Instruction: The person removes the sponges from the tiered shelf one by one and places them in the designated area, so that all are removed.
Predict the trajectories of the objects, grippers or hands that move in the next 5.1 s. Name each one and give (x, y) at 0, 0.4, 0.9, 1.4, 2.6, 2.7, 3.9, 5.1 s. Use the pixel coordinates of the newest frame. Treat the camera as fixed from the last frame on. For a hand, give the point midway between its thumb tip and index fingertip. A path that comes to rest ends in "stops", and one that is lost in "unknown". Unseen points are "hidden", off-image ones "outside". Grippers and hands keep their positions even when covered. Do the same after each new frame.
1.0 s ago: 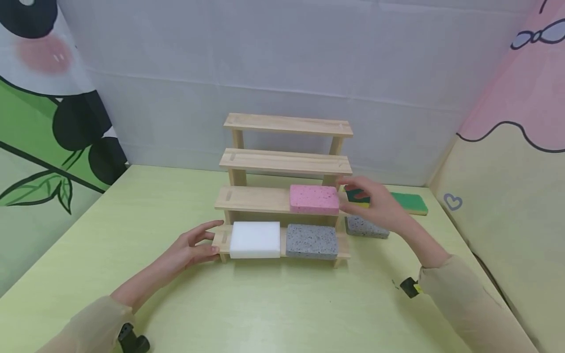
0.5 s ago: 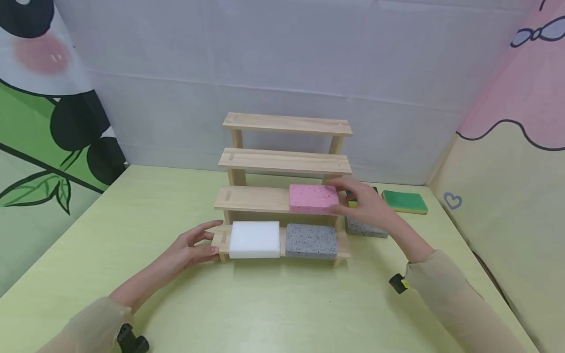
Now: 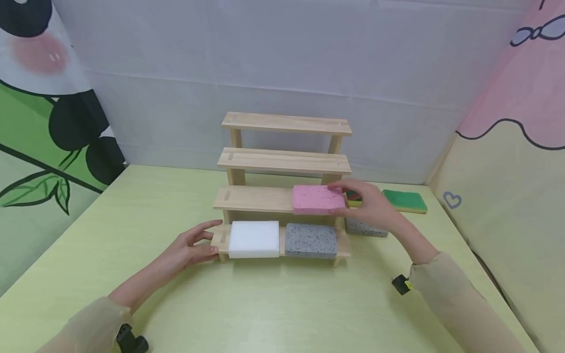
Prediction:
pink sponge: (318, 199) (339, 193) (377, 183) (404, 182) (415, 221) (415, 222) (413, 226) (410, 226)
right hand: (322, 200) (345, 193) (381, 184) (406, 185) (418, 220) (417, 221) (413, 226) (407, 209)

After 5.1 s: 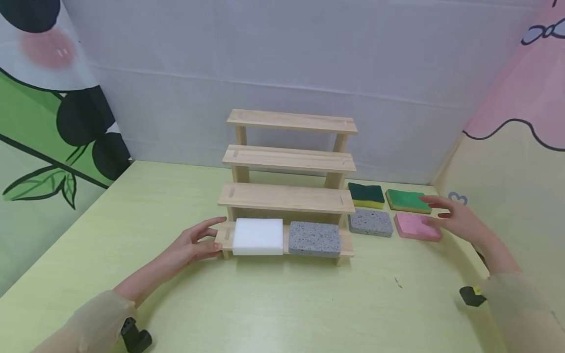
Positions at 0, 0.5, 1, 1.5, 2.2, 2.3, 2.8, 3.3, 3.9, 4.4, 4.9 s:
right hand: (412, 209) (392, 196) (360, 191) (315, 203) (277, 222) (274, 223) (265, 230) (262, 232) (260, 234) stops

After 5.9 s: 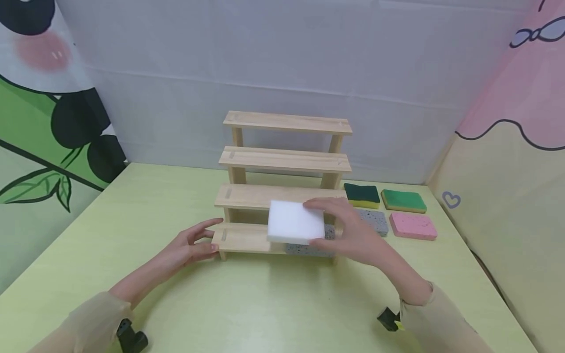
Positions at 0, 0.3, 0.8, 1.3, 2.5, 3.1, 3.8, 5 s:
white sponge: (296, 223) (318, 217) (359, 222) (380, 229) (380, 254) (380, 259) stops
right hand: (299, 224) (322, 221) (358, 225) (379, 231) (376, 254) (374, 261) (374, 261) (373, 252)

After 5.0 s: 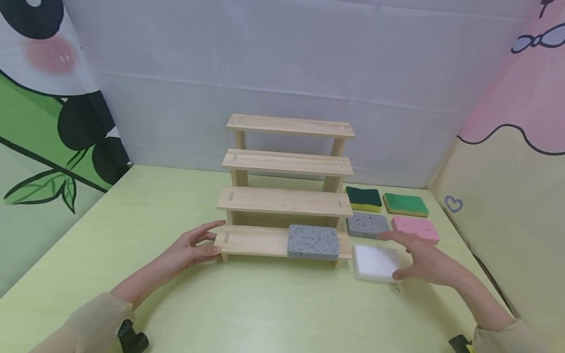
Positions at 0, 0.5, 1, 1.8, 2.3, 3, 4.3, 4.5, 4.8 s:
gray speckled sponge: (313, 241) (313, 241) (313, 241) (313, 241) (313, 241) (321, 246) (403, 232) (415, 228) (421, 234)
right hand: (374, 255) (356, 246) (331, 240) (316, 242) (314, 241) (322, 244) (405, 233) (418, 232) (424, 235)

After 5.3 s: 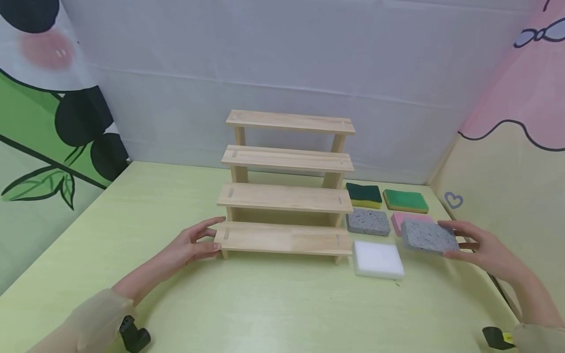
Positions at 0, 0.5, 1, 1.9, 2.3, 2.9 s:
gray speckled sponge: (430, 236) (431, 246) (429, 256) (432, 262) stops
right hand: (432, 237) (434, 245) (432, 252) (433, 259) stops

